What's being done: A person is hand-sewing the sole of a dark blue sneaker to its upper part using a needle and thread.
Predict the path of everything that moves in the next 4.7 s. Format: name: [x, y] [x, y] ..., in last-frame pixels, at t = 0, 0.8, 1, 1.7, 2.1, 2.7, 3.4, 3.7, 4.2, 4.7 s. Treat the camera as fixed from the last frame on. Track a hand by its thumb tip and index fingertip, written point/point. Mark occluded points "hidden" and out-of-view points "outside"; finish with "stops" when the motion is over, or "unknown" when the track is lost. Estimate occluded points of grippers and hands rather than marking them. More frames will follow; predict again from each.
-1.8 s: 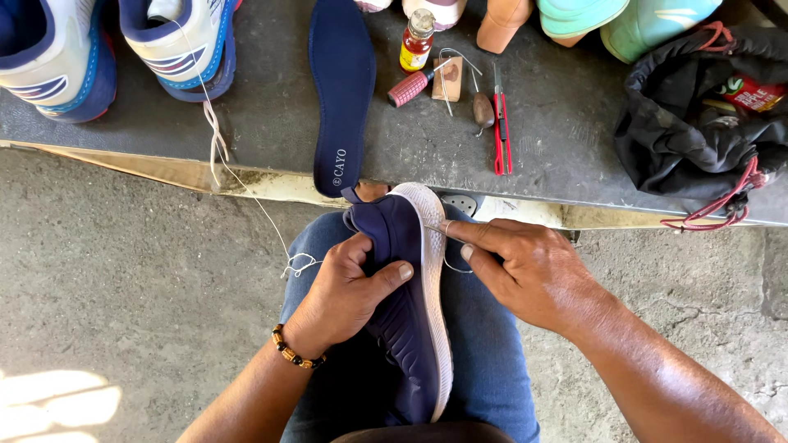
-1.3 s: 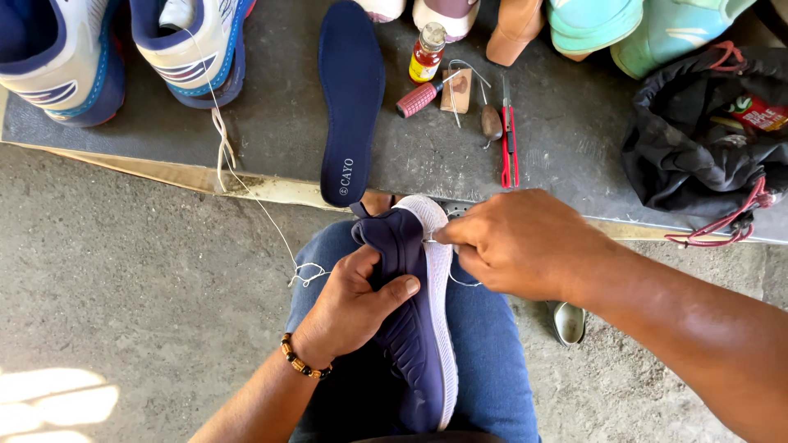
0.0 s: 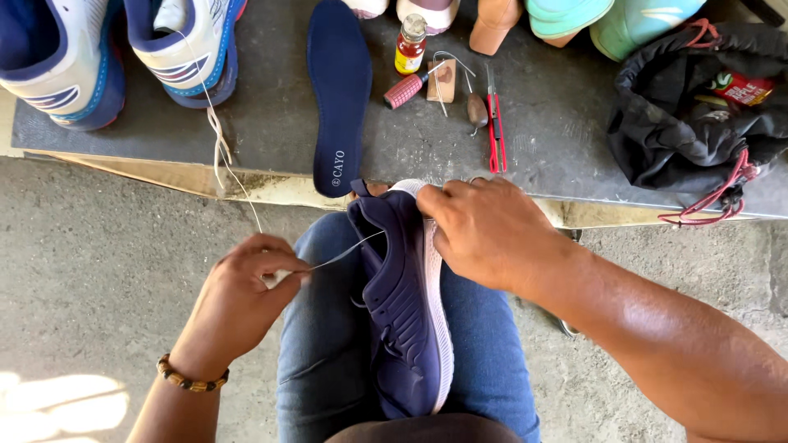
dark blue sneaker with white sole: [404, 299] [410, 301] [411, 300] [406, 299] [406, 301] [406, 301] [406, 298] [404, 303] [409, 337] [413, 342]
stitching awl with hooked needle: hidden hidden hidden [580, 189] [461, 238] [464, 214] [488, 234] [686, 283] hidden hidden
white sewing thread: [318, 266] [253, 181] [255, 183] [481, 211] [301, 249] [334, 240] [373, 248] [527, 219] [570, 272] [474, 261]
left hand: [305, 277]/[312, 273] [376, 254]/[386, 232] [373, 260]/[388, 244] [375, 243]/[356, 272] [226, 267]/[215, 282] [331, 252]/[323, 217] [350, 257]/[344, 207] [349, 258]/[347, 207] [415, 312]/[405, 274] [407, 319]/[403, 273]
right hand: [440, 229]/[438, 210] [437, 236]/[449, 222] [439, 237]/[452, 225] [584, 194]/[556, 228] [463, 246]/[449, 242] [468, 215]/[457, 212] [484, 237]/[464, 237] [692, 292]/[629, 258] outside [538, 271]/[528, 229]

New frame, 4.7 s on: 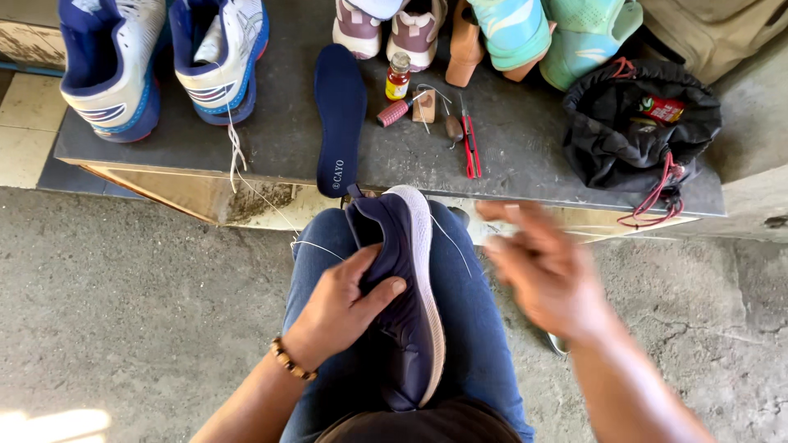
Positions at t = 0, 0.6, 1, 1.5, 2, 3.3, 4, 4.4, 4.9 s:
dark blue sneaker with white sole: [401, 295] [396, 269] [394, 284] [400, 276] [397, 280] stops
stitching awl with hooked needle: hidden [463, 196] [437, 218] [465, 227] [440, 231] [405, 220] hidden hidden hidden
white sewing thread: [453, 244] [356, 246] [337, 276] [301, 253] [301, 256] [301, 256] [324, 243] [258, 177] [323, 242]
left hand: [396, 283]/[393, 248] [324, 246]/[324, 262] [328, 277]/[300, 303] [409, 251]/[375, 255] [393, 256]/[377, 258] [393, 261]/[390, 250] [299, 248]/[298, 248] [361, 230]/[370, 224] [276, 248]/[281, 246]
right hand: [506, 246]/[496, 211] [462, 207]/[458, 215] [405, 236]/[441, 231] [461, 227]/[439, 211] [447, 240]/[420, 217] [423, 227]/[429, 224] [424, 226]/[425, 214] [415, 226]/[421, 217] [416, 227]/[423, 220]

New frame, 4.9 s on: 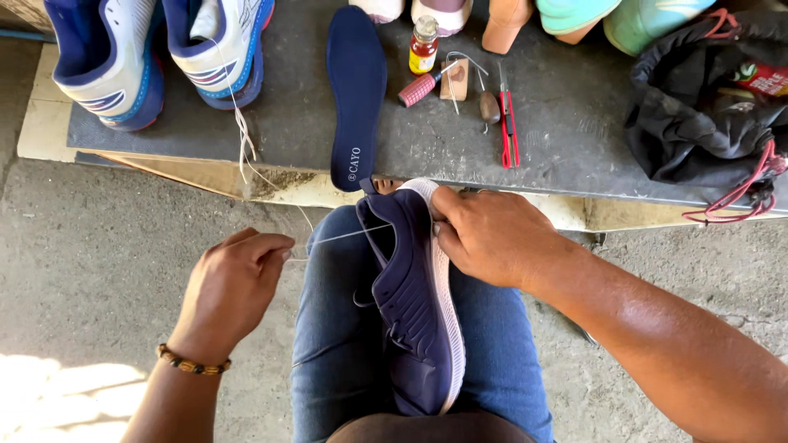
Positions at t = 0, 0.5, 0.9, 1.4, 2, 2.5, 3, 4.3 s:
stitching awl with hooked needle: hidden hidden hidden hidden [459, 221] [459, 232] [460, 227] [482, 262]
white sewing thread: [339, 237] [292, 213] [308, 239] [311, 234] [318, 226] [357, 228] [368, 246] [315, 247]
left hand: [286, 250]/[292, 247] [366, 235]/[376, 222] [391, 240]/[399, 216] [384, 241]/[384, 221] [260, 231]/[263, 216] [373, 239]/[352, 190] [388, 253]/[360, 191] [425, 306]/[385, 211]
right hand: [440, 231]/[449, 221] [437, 226]/[449, 218] [445, 228]/[451, 215] [437, 234]/[480, 224] [466, 233]/[455, 221] [460, 236]/[447, 227] [458, 231]/[451, 229] [470, 266]/[462, 252]

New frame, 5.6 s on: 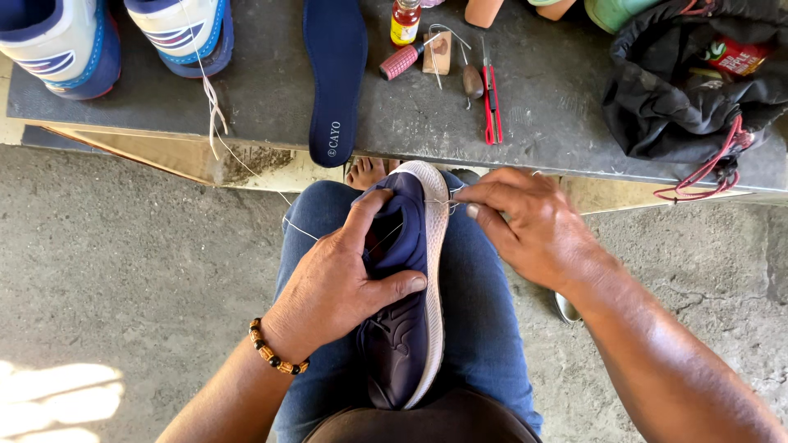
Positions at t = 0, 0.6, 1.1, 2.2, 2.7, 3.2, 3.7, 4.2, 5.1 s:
dark blue sneaker with white sole: [404, 284] [401, 285] [388, 282] [384, 283] [395, 286] [413, 292] [383, 278] [395, 279] [383, 274]
stitching awl with hooked needle: [468, 204] [542, 232] hidden [479, 182] [479, 203] [510, 159] [525, 235] [478, 194] [512, 202]
white sewing thread: [299, 229] [477, 196] [552, 188] [271, 226] [298, 243] [308, 245] [291, 246] [295, 222] [306, 263]
left hand: [423, 282]/[391, 195] [414, 280]/[381, 189] [342, 245]/[322, 200] [371, 239]/[354, 211] [408, 296]/[381, 282] [413, 344]/[377, 336] [382, 301]/[348, 305] [379, 246]/[379, 246] [271, 253]/[269, 244]
right hand: [475, 207]/[457, 197] [535, 218]/[509, 217] outside [454, 200]/[453, 204] [440, 228]/[441, 222] [519, 163]/[427, 147] [493, 214]/[474, 226] [452, 208]/[445, 181] [468, 207]/[480, 207]

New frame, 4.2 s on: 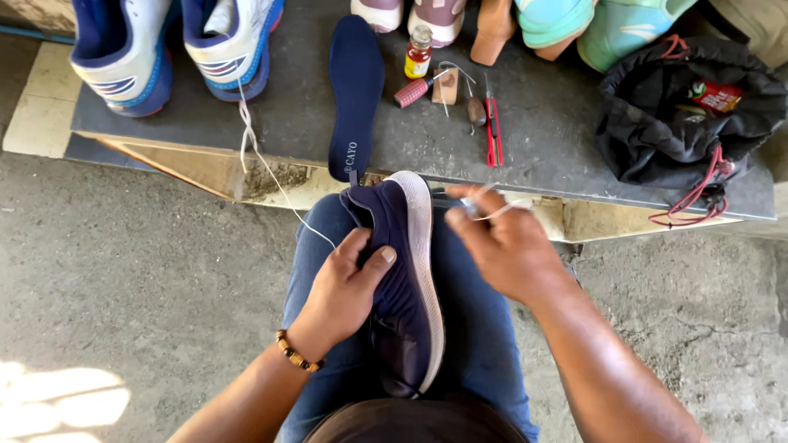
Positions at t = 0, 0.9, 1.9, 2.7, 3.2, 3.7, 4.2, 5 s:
dark blue sneaker with white sole: [399, 284] [388, 277] [349, 307] [359, 317] [360, 318] [359, 322] [368, 315] [401, 292]
stitching awl with hooked needle: [474, 209] [506, 218] [518, 337] [414, 304] [418, 303] [415, 309] [427, 313] [452, 300]
white sewing thread: [311, 229] [325, 272] [451, 291] [292, 220] [301, 235] [296, 260] [287, 214] [308, 267]
left hand: [385, 254]/[385, 255] [290, 254]/[288, 247] [352, 275]/[374, 246] [325, 301]/[359, 270] [311, 325]/[291, 331] [266, 258]/[260, 249] [405, 263]/[367, 267] [397, 259]/[406, 257]
right hand: [451, 221]/[446, 197] [466, 222]/[478, 222] [492, 341]/[476, 331] [377, 325]/[384, 256] [386, 320]/[390, 253] [384, 323]/[388, 256] [396, 325]/[402, 267] [424, 304]/[424, 262]

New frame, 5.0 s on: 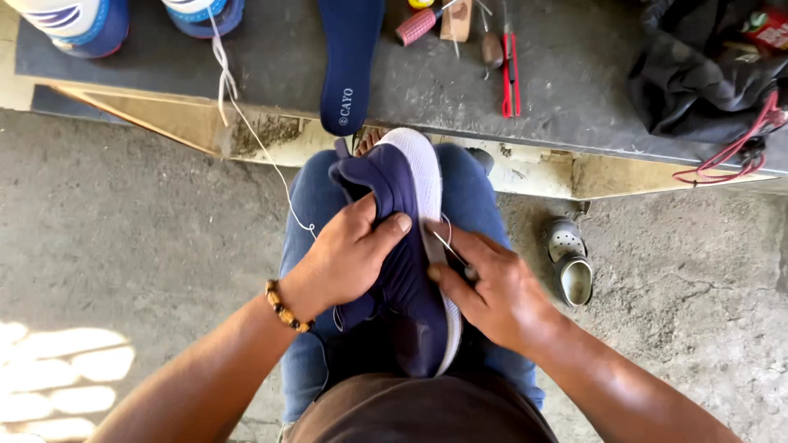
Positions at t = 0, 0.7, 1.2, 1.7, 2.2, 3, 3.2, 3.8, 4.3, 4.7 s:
dark blue sneaker with white sole: [405, 252] [400, 238] [401, 236] [399, 236] [397, 233] [396, 226] [395, 231] [399, 237] [413, 246] [414, 249]
stitching awl with hooked needle: [462, 262] [483, 201] [493, 197] [459, 189] [456, 188] [419, 167] [414, 168] [430, 166] [453, 178] [457, 179]
white sewing thread: [302, 223] [295, 204] [296, 198] [293, 194] [293, 194] [293, 194] [293, 194] [329, 203] [312, 194] [292, 197]
left hand: [401, 216]/[411, 214] [404, 209]/[405, 196] [402, 207]/[394, 202] [399, 207]/[389, 202] [398, 205]/[396, 195] [396, 202]/[395, 189] [400, 210]/[393, 197] [307, 198]/[314, 190] [346, 235]/[353, 213] [227, 221]/[236, 222]
right hand: [430, 266]/[431, 220] [467, 209]/[451, 172] [505, 211]/[472, 183] [456, 194]/[427, 166] [458, 193]/[425, 171] [438, 173]/[454, 174] [428, 178]/[442, 176] [434, 174]/[439, 165] [455, 187]/[456, 175] [454, 186]/[456, 172]

